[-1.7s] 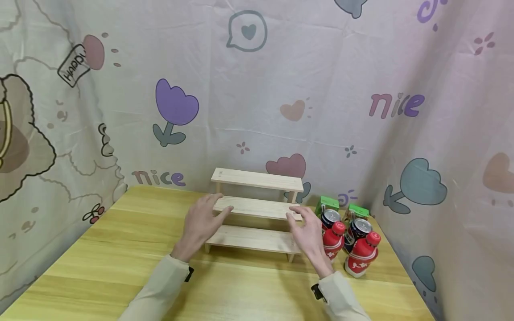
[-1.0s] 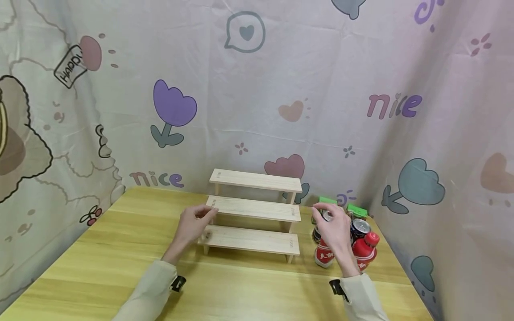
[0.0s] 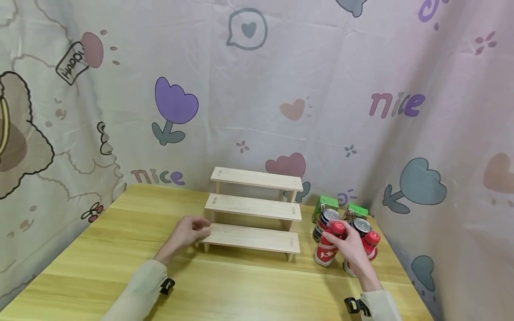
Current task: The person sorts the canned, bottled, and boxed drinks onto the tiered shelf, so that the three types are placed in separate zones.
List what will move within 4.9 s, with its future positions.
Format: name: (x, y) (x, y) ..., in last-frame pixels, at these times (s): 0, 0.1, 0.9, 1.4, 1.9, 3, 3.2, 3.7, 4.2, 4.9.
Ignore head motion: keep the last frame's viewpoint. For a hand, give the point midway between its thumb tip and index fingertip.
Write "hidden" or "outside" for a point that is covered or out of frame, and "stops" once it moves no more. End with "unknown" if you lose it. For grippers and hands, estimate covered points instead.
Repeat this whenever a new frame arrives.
red and white drink bottle: (329, 244) (329, 244) (327, 243) (322, 239) (322, 234) (302, 216) (292, 211) (273, 199) (260, 190) (254, 169)
right hand: (323, 229) (323, 231) (324, 236) (322, 232) (319, 227) (300, 206) (290, 202) (270, 189) (254, 180) (247, 158)

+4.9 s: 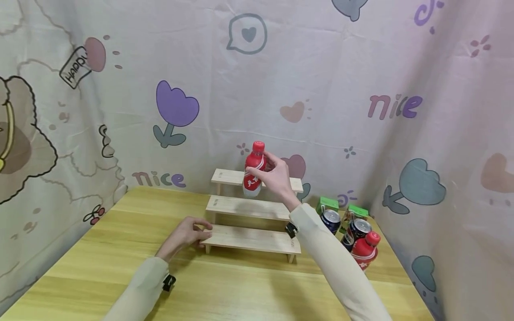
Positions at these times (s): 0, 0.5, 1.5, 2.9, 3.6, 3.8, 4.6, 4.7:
red and white drink bottle: (255, 170) (251, 161) stops
right hand: (247, 159) (244, 151) (243, 147) (255, 156) (272, 178) (279, 186) (306, 208) (310, 210)

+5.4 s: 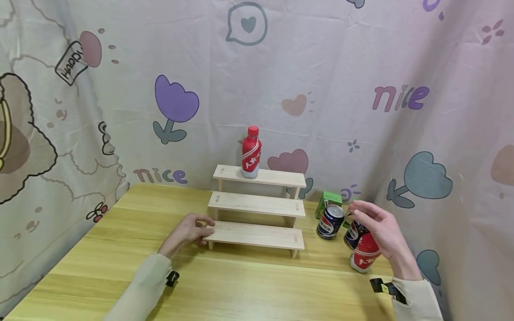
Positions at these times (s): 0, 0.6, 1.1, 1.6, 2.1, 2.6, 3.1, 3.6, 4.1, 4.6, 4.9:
red and white drink bottle: (366, 251) (366, 251) (367, 252) (367, 251) (363, 249) (347, 236) (330, 223) (320, 209) (306, 196) (296, 184) (288, 173)
right hand: (350, 210) (366, 215) (367, 231) (364, 247) (362, 243) (345, 228) (332, 212) (321, 198) (305, 186) (293, 173) (286, 162)

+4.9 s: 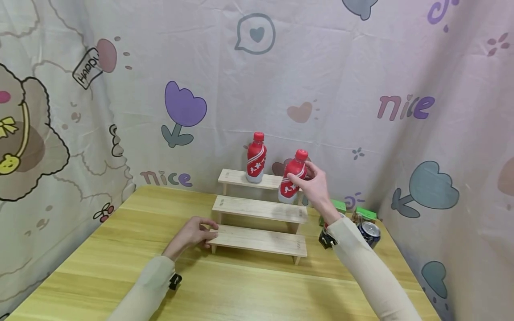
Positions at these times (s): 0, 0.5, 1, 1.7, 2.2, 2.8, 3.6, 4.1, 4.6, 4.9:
red and white drink bottle: (292, 177) (289, 169) (282, 165) (280, 160) stops
right hand: (290, 167) (285, 159) (277, 156) (275, 151) (273, 150) (273, 150) (283, 157) (292, 175) (300, 181) (307, 187)

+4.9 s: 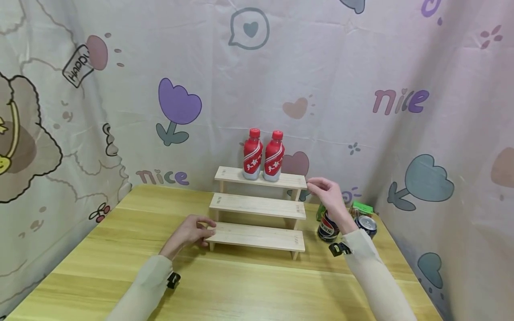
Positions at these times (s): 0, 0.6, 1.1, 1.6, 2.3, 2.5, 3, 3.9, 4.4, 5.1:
dark blue Pepsi can: (328, 227) (328, 227) (328, 227) (330, 224) (328, 224) (328, 223) (325, 217) (320, 207) (309, 206) (294, 201)
right hand: (304, 183) (320, 197) (326, 209) (328, 217) (325, 217) (326, 215) (323, 206) (320, 193) (307, 193) (290, 188)

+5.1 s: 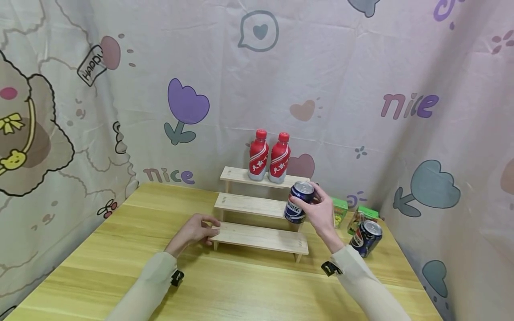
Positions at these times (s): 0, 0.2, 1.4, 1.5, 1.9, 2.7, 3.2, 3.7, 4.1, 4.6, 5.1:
dark blue Pepsi can: (299, 202) (294, 199) (259, 192) (258, 191) (253, 190) stops
right hand: (295, 190) (289, 188) (252, 182) (250, 181) (247, 179) (246, 179) (252, 180) (264, 187) (274, 192) (294, 199) (309, 205)

